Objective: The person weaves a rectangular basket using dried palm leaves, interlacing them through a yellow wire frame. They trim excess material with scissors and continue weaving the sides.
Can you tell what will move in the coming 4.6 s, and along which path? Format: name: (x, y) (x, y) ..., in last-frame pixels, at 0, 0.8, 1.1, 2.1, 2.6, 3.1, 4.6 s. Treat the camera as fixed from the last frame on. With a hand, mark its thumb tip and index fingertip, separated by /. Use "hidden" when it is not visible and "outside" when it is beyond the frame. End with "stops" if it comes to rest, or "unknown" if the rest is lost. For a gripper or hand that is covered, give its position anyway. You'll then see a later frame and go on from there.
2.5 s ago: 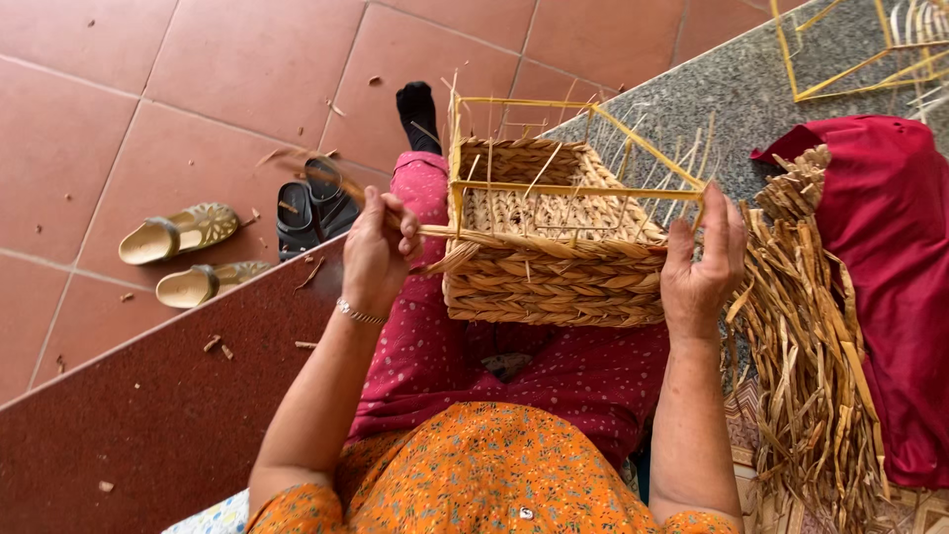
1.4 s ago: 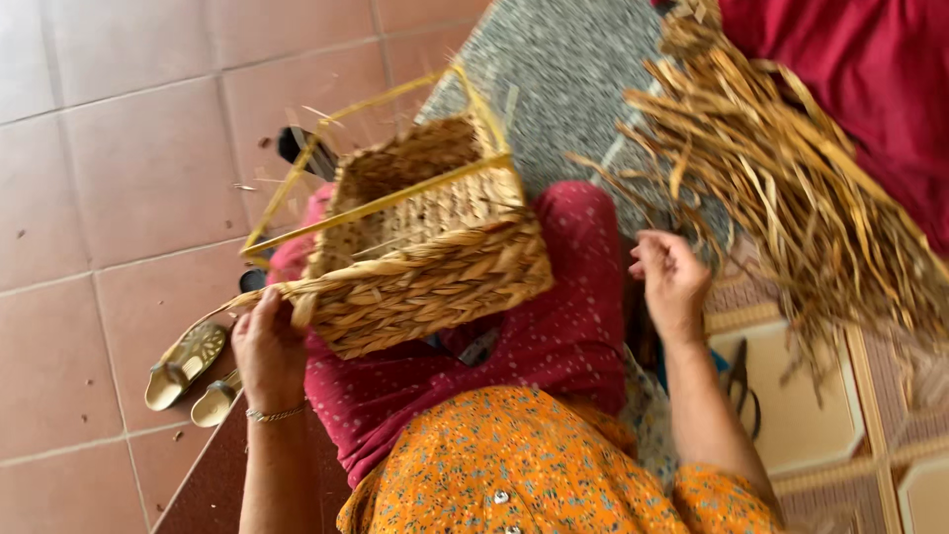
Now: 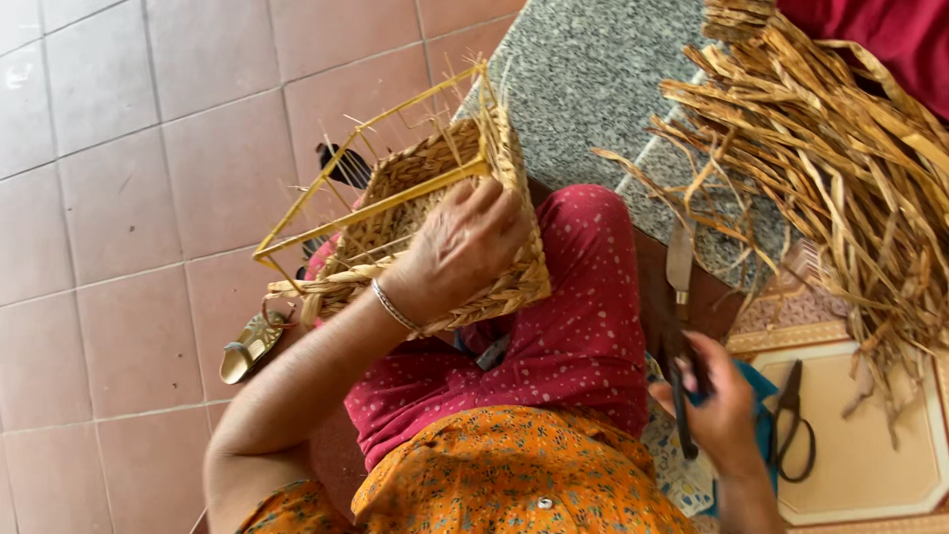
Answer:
woven basket with yellow wire frame: (423, 215) (414, 232) (414, 232) (418, 232) (409, 234) (392, 235) (358, 235)
large black scissors: (681, 383) (573, 328) (582, 337) (623, 344) (586, 338) (574, 330) (476, 256)
left hand: (507, 247)/(516, 229) (538, 215)/(527, 209) (556, 208)/(543, 199) (493, 223)/(492, 220) (488, 242)/(477, 245) (485, 243)/(477, 243) (369, 293)/(357, 294)
right hand: (653, 393)/(684, 341) (552, 356)/(571, 302) (569, 359)/(590, 313) (667, 374)/(596, 335) (626, 351)/(556, 341) (603, 348)/(549, 325) (514, 248)/(464, 232)

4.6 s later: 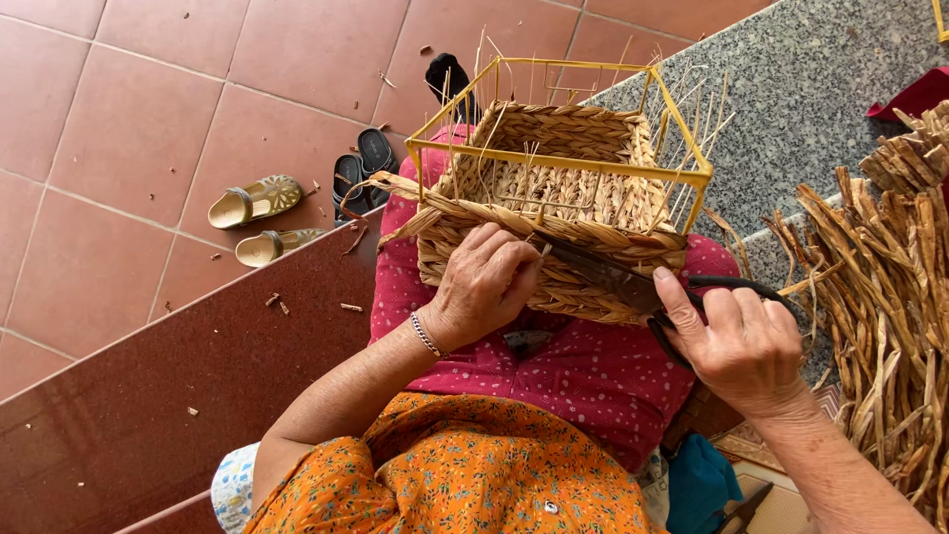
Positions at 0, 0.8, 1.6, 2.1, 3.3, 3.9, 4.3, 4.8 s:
woven basket with yellow wire frame: (556, 200) (556, 201) (580, 198) (587, 207) (606, 194) (607, 197) (638, 188) (551, 175)
large black scissors: (645, 289) (750, 356) (714, 412) hidden hidden hidden hidden hidden
left hand: (533, 262)/(528, 259) (386, 239)/(379, 237) (553, 171)/(524, 159) (560, 173)/(555, 115) (440, 216)/(426, 194) (453, 193)/(447, 182) (418, 226)/(418, 212) (405, 181)/(377, 158)
right hand: (682, 304)/(660, 265) (726, 373)/(768, 369) (698, 412)/(724, 400) (728, 349)/(736, 347) (496, 203)/(501, 198) (487, 218)/(496, 204) (563, 145)/(565, 142) (749, 195)/(751, 179)

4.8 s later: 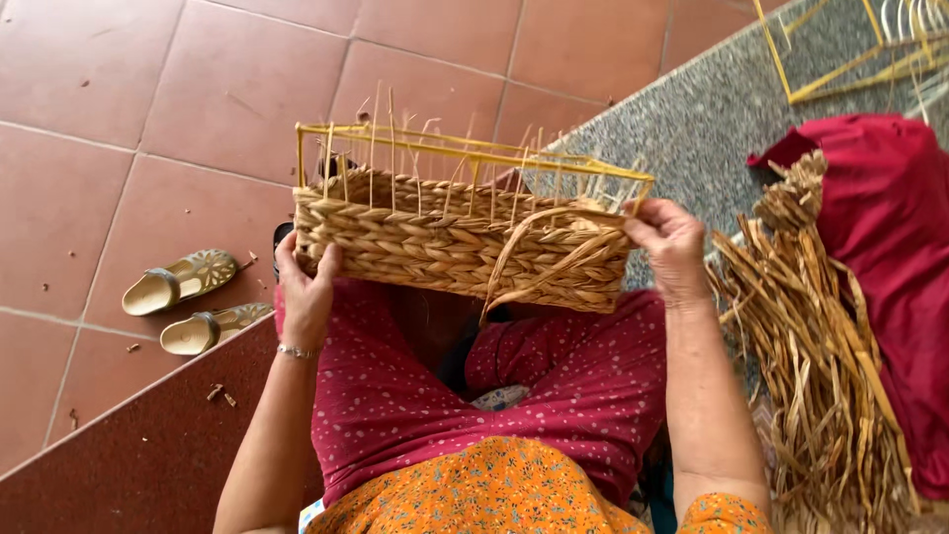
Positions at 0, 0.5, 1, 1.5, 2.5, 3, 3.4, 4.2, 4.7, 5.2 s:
woven basket with yellow wire frame: (467, 225) (455, 244) (449, 234) (441, 238) (446, 236) (448, 229) (460, 222) (491, 225) stops
long dried leaf strand: hidden hidden hidden hidden (683, 276) (683, 276) (659, 289) (692, 326) (679, 304) (643, 282)
left hand: (333, 250)/(303, 233) (335, 286)/(297, 287) (426, 291)/(418, 288) (537, 261)/(535, 235) (491, 256)/(500, 248) (498, 247)/(488, 245) (504, 248)/(495, 244) (644, 288)/(654, 278) (622, 267)/(629, 270) (520, 196)/(537, 204)
right hand: (627, 220)/(625, 207) (591, 238)/(610, 207) (582, 233)/(576, 223) (579, 230)/(574, 222) (561, 239)/(566, 235) (665, 220)/(662, 221) (635, 291)/(642, 291) (658, 315)/(636, 311) (663, 329)/(642, 341) (706, 359)/(693, 362)

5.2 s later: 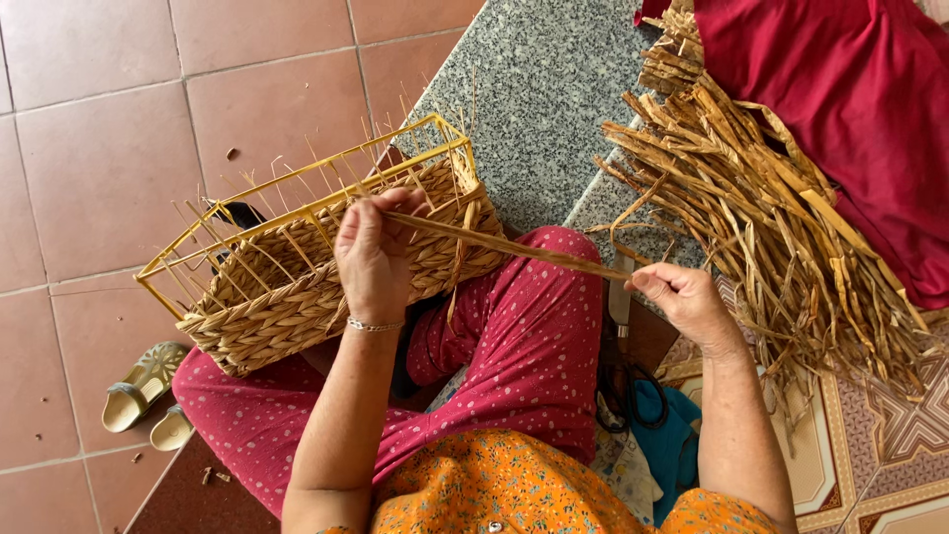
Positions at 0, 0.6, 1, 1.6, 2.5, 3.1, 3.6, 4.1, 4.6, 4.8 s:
woven basket with yellow wire frame: (326, 255) (326, 255) (326, 255) (299, 255) (308, 255) (302, 256) (313, 256) (309, 254) (308, 251) (296, 245)
long dried leaf strand: (507, 246) (440, 293) (384, 299) (300, 308) (312, 311) (292, 336) (310, 360) (369, 342) (391, 340) (385, 324)
left hand: (359, 199)/(382, 199) (149, 301)/(183, 299) outside (409, 213)/(407, 206) (441, 296)/(446, 283) (386, 238)/(365, 208) (424, 220)/(415, 224) (382, 257)/(360, 221) (369, 257)/(360, 268) (332, 255)/(311, 273)
right hand: (641, 275)/(633, 280) (625, 264)/(626, 259) (537, 212)/(532, 200) (442, 210)/(444, 201) (440, 183)/(413, 178) (428, 210)/(418, 203) (436, 206)/(425, 195) (424, 221)/(419, 214) (417, 197)/(426, 196) (452, 202)/(450, 186)

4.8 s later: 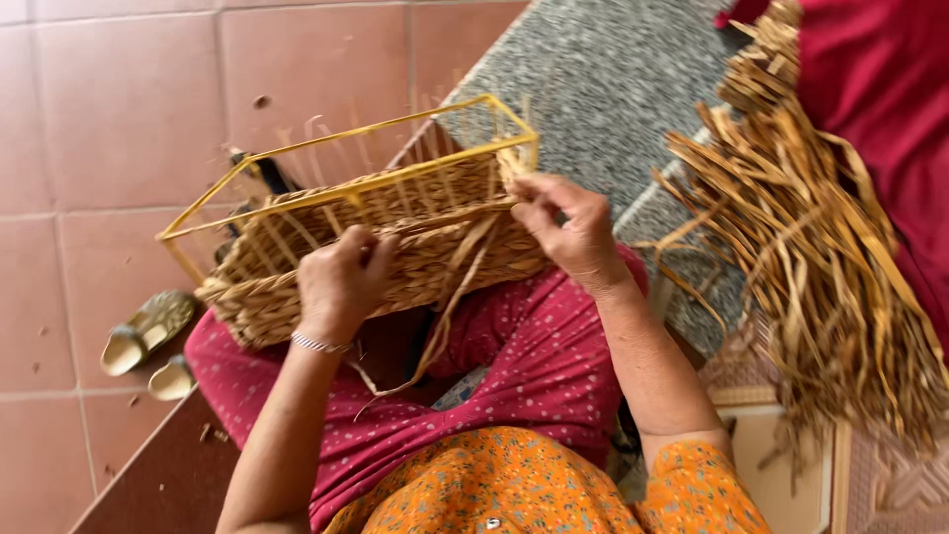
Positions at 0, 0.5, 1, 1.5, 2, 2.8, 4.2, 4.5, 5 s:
woven basket with yellow wire frame: (363, 225) (387, 232) (388, 231) (388, 231) (379, 220) (351, 219) (351, 219) (351, 219) (361, 216)
long dried leaf strand: (442, 319) (448, 331) (448, 331) (448, 331) (435, 317) (373, 306) (373, 306) (373, 306) (396, 313)
dried leaf strand: (679, 233) (696, 230) (691, 241) (443, 305) (385, 224) (407, 177) (284, 311) (333, 275) hidden
left hand: (394, 240)/(370, 255) (402, 260)/(376, 230) (486, 272)/(486, 263) (424, 232)/(449, 219) (291, 281)/(307, 254) (424, 183)/(429, 163) (393, 327)/(389, 291) (409, 271)/(403, 253) (479, 209)/(474, 201)
right hand: (526, 207)/(527, 191) (676, 237)/(676, 246) (662, 262)/(667, 260) (496, 344)/(495, 327) (500, 188)/(502, 172) (508, 205)/(519, 197) (410, 325)/(417, 311) (488, 217)/(489, 208) (506, 201)/(506, 195)

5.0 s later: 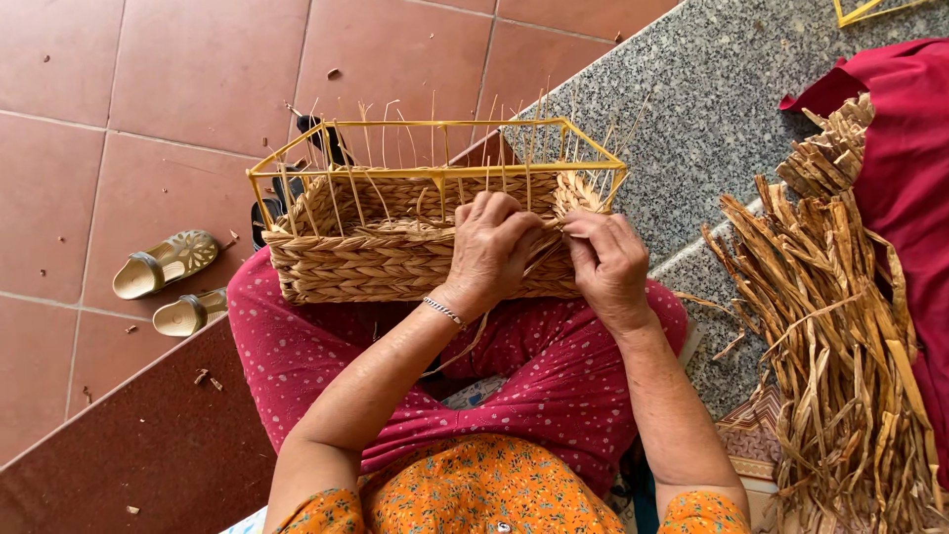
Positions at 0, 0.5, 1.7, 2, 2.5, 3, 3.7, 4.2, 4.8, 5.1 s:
left hand: (540, 233)/(538, 225) (550, 230)/(550, 214) (471, 219)/(494, 200) (499, 246)/(506, 217) (503, 204)/(513, 213) (473, 261)/(472, 217) (474, 260)/(447, 226) (493, 248)/(486, 249) (487, 233)/(494, 217) (496, 226)/(500, 222)
right hand: (566, 232)/(568, 226) (567, 241)/(573, 238) (534, 221)/(535, 212) (543, 225)/(540, 211) (546, 219)/(539, 204) (531, 234)/(530, 228) (527, 203)/(537, 179) (526, 227)/(512, 211) stops

